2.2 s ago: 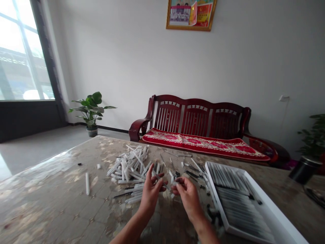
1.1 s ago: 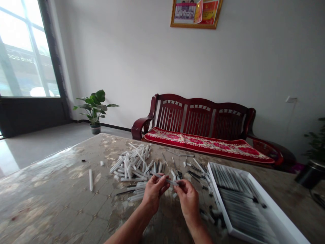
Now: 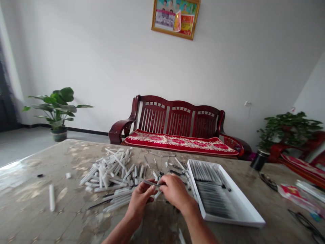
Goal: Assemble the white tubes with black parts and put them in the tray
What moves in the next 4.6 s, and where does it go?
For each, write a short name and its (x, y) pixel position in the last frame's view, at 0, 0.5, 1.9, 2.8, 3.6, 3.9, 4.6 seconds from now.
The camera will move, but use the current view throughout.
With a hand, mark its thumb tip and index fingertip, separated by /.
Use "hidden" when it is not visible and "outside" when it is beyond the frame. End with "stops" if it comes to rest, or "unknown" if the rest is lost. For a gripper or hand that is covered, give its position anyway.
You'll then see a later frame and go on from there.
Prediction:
white pen tube with black insert: (152, 183) (200, 179) hidden hidden hidden hidden hidden
translucent white pen tube: hidden hidden (130, 192) (141, 190) (147, 187) (145, 188) (143, 187)
left hand: (156, 185)/(154, 183) (158, 188)/(155, 189) (165, 213)/(168, 212) (162, 211)/(164, 215) (150, 181)/(151, 186) (147, 179)/(148, 184) (147, 178)/(146, 182)
right hand: (162, 187)/(158, 187) (199, 173)/(198, 174) (139, 183)/(140, 176) (155, 189)/(152, 188) (162, 193)/(158, 193) (174, 180)/(172, 180) (179, 179)/(177, 177)

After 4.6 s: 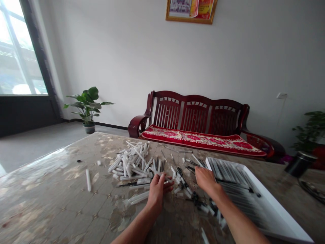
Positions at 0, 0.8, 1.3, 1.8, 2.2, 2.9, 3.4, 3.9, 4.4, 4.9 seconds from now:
translucent white pen tube: (162, 180) (162, 177) (171, 183) (165, 177) (164, 178) (167, 180) (168, 180) stops
thin black pen refill: (192, 169) (177, 183) hidden hidden hidden hidden hidden hidden hidden hidden
left hand: (166, 172)/(165, 175) (164, 173)/(163, 176) (183, 186)/(180, 189) (171, 178)/(170, 178) (169, 178)/(169, 179) (173, 179)/(171, 180) (176, 179)/(172, 180) (177, 182)/(174, 182) stops
right hand: (198, 175)/(195, 174) (188, 186)/(182, 187) (181, 186)/(181, 171) (205, 182)/(196, 175) (202, 182)/(197, 182) (185, 186)/(184, 178) (186, 187)/(183, 179) (186, 185)/(181, 178) (184, 186)/(180, 177) (184, 187)/(181, 176)

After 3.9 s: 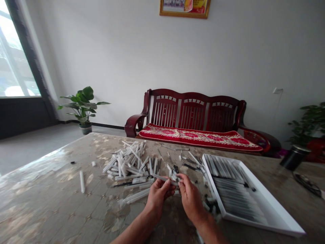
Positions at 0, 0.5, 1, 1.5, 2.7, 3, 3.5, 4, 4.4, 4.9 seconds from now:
translucent white pen tube: (165, 179) (164, 179) (165, 180) (165, 180) (175, 182) (176, 185) (176, 204) (170, 182) (167, 180) (168, 180)
left hand: (172, 180)/(169, 180) (172, 180)/(170, 182) (172, 180)/(170, 182) (172, 179)/(170, 181) (175, 179)/(184, 193) (179, 186)/(182, 200) (179, 193)/(180, 203) (172, 178)/(170, 179) stops
right hand: (181, 182)/(176, 176) (179, 184)/(176, 176) (179, 185)/(176, 174) (179, 184)/(178, 193) unknown

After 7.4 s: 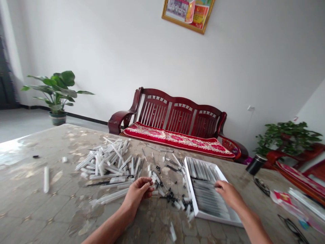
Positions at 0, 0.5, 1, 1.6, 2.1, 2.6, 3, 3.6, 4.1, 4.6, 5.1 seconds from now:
translucent white pen tube: hidden hidden hidden (135, 168) (136, 169) (140, 162) (150, 180) (144, 183) (146, 183) (147, 185) (149, 179)
left hand: (154, 182)/(150, 182) (153, 184)/(151, 183) (156, 195)/(160, 191) (149, 179)/(145, 179) (150, 182)/(149, 180) (147, 181)/(147, 179) (150, 176)/(153, 179) (148, 182)/(149, 180) (149, 184)/(152, 181) (151, 185)/(154, 183) (151, 182)/(152, 180)
right hand: (216, 188)/(212, 187) (200, 181)/(197, 182) (129, 166)/(120, 168) (132, 158)/(129, 158) (133, 167)/(133, 170) (140, 168)/(141, 171) (150, 190)/(148, 192) (164, 178)/(159, 174) (172, 169)/(165, 167) (179, 167)/(173, 165) (161, 176)/(159, 173)

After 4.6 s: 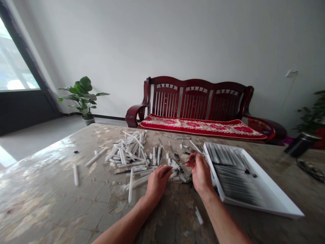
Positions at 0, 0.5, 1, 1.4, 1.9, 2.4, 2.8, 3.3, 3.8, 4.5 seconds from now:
translucent white pen tube: (167, 171) (169, 166) (168, 168) (168, 169) (169, 170) (171, 170) (174, 170) (176, 171) (176, 170) (160, 165)
left hand: (171, 171)/(174, 169) (171, 169)/(172, 166) (170, 170)/(172, 167) (170, 171)/(173, 168) (170, 172)/(173, 168) (170, 171)/(174, 169) (172, 172)/(175, 170) (172, 173)/(176, 171) (173, 173)/(177, 171) (161, 159)/(161, 161)
right hand: (199, 153)/(191, 151) (181, 163)/(178, 160) (184, 170)/(182, 170) (182, 165)/(180, 163) (181, 166)/(178, 165) (180, 165)/(180, 169) (181, 164)/(180, 169) (181, 164)/(183, 175) (180, 164)/(182, 174) (184, 177)/(184, 176)

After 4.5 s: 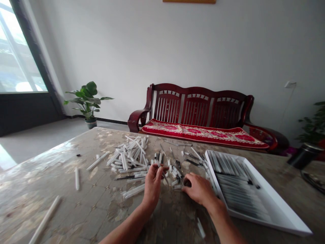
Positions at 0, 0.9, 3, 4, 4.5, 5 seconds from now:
translucent white pen tube: (162, 172) (167, 170) (240, 167) hidden hidden hidden
left hand: (163, 166)/(163, 168) (163, 166)/(159, 168) (176, 177)/(174, 178) stops
right hand: (185, 186)/(185, 185) (181, 173)/(177, 171) (242, 169)/(236, 165) (223, 165)/(215, 167) (222, 155)/(218, 153) (220, 158)/(219, 156)

